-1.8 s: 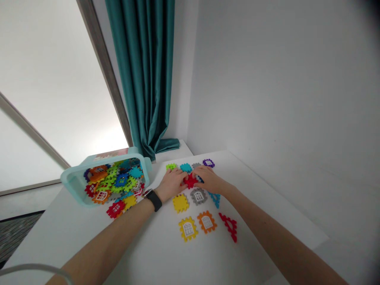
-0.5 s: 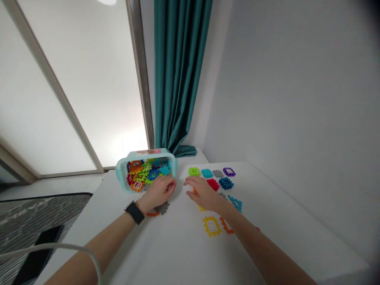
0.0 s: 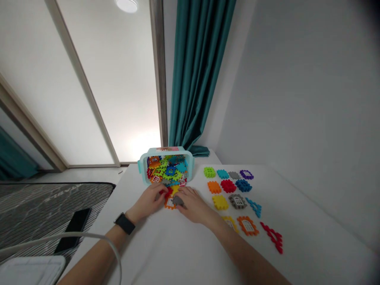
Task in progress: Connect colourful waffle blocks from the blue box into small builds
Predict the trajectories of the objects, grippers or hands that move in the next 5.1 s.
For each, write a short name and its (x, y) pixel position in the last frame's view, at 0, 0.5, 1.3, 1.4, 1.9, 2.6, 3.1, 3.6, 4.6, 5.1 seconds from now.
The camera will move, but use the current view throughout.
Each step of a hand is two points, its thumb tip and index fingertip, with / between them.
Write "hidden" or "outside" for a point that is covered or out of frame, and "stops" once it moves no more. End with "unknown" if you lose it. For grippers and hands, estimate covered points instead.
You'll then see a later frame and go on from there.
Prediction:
orange waffle block with white window: (156, 180) (156, 180) (156, 180) (156, 180) (156, 180) (156, 180) (156, 180) (156, 184) (155, 191) (170, 194)
small white window insert: hidden hidden (149, 214) (149, 213) (159, 211) (159, 204) (159, 204) (159, 204) (159, 204) hidden
left hand: (165, 194)/(169, 195) (167, 201)/(171, 198) (150, 211)/(154, 204) (146, 216)/(152, 207) (157, 217)/(158, 210) (156, 198)/(162, 189) (150, 193)/(157, 185) (154, 191)/(156, 188) (154, 193)/(154, 194) (170, 196)/(166, 193)
right hand: (179, 206)/(174, 199) (176, 212)/(171, 205) (175, 216)/(174, 210) (176, 215)/(174, 210) (177, 215)/(174, 209) (178, 212)/(172, 208) (177, 211)/(173, 208) (177, 211)/(173, 209) (177, 211)/(173, 210) (178, 203)/(176, 187)

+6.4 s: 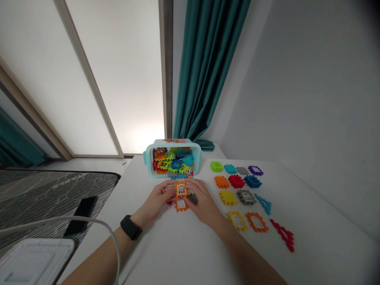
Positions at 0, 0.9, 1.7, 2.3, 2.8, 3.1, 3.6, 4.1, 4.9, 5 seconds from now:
left hand: (179, 190)/(180, 184) (178, 199)/(178, 184) (178, 198)/(178, 185) (181, 191)/(181, 192) (181, 190)/(182, 189) (181, 191)/(182, 190) (179, 200)/(185, 195) (181, 203)/(182, 182) (180, 200)/(185, 185) (181, 200)/(186, 184)
right hand: (187, 197)/(182, 188) (187, 197)/(182, 188) (191, 196)/(183, 188) (186, 190)/(189, 199) (188, 188)/(186, 192) (189, 189)/(187, 195) (188, 189)/(185, 188) (189, 188)/(185, 185) (193, 192)/(186, 189) (192, 192)/(185, 186)

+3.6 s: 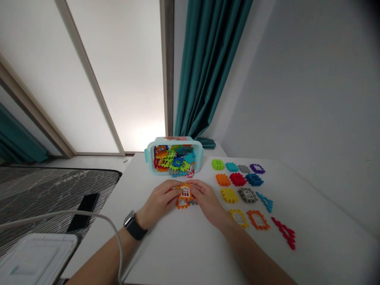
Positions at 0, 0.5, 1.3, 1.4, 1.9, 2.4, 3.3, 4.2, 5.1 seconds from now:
orange waffle block with white window: (185, 192) (183, 191) (182, 189) (183, 190) (182, 193) (185, 192) (226, 218) (260, 218) (258, 219)
left hand: (180, 197)/(186, 193) (182, 200)/(183, 180) (181, 197)/(186, 183) (182, 198)/(186, 181) (179, 200)/(186, 181) (182, 201)/(186, 185) (224, 233)/(220, 220) (254, 225)/(252, 217) (254, 224)/(252, 221)
right hand: (189, 187)/(186, 185) (190, 186)/(186, 182) (194, 190)/(187, 186) (193, 190)/(186, 184) (185, 195)/(188, 196) (187, 191)/(188, 184) (232, 229)/(229, 220) (267, 228)/(260, 215) (268, 230)/(260, 218)

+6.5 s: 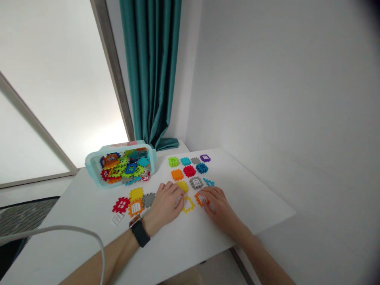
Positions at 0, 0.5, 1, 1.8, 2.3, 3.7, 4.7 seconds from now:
solid yellow square waffle block: (137, 194) (137, 194) (137, 194) (136, 195) (137, 195) (126, 201) (127, 192)
left hand: (182, 198)/(183, 200) (127, 194)/(130, 196) (106, 198)/(111, 196) (117, 204)/(120, 198) (123, 204)/(125, 195) (121, 199)/(125, 193) (121, 205)/(117, 189)
right hand: (205, 202)/(198, 195) (155, 209)/(146, 205) (132, 201)/(125, 197) (141, 201)/(134, 196) (140, 196)/(133, 192) (134, 202)/(122, 200) (130, 195)/(132, 179)

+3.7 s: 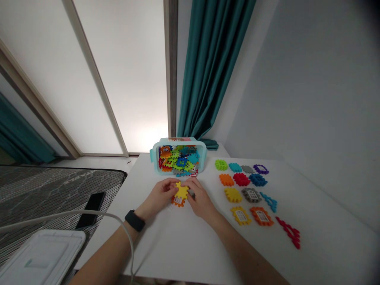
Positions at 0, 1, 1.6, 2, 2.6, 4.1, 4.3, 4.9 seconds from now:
solid yellow square waffle block: (182, 191) (182, 183) (180, 185) stops
left hand: (181, 189)/(181, 184) (177, 193)/(176, 178) (174, 193)/(177, 178) (176, 194)/(179, 179) (178, 194)/(179, 180) (179, 193)/(178, 177) (179, 196)/(178, 178) (177, 184)/(178, 180)
right hand: (189, 194)/(180, 189) (186, 187)/(187, 172) (186, 193)/(182, 176) (189, 193)/(183, 179) (187, 194)/(181, 178) (188, 194)/(183, 180) (190, 193)/(184, 179) (183, 196)/(182, 184)

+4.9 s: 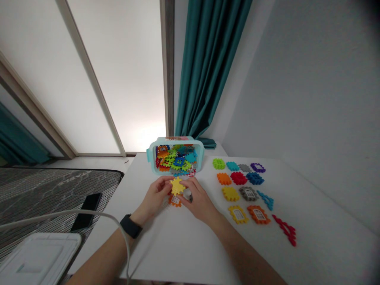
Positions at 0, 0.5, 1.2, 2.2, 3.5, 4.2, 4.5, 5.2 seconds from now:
solid yellow square waffle block: (177, 187) (179, 188) (230, 186) (230, 192) stops
left hand: (174, 184)/(175, 180) (176, 188)/(177, 181) (209, 193)/(212, 187) (225, 199)/(226, 191) stops
right hand: (180, 196)/(179, 184) (183, 197)/(180, 186) (235, 192)/(233, 182) (237, 199)/(233, 192) (241, 200)/(233, 194) stops

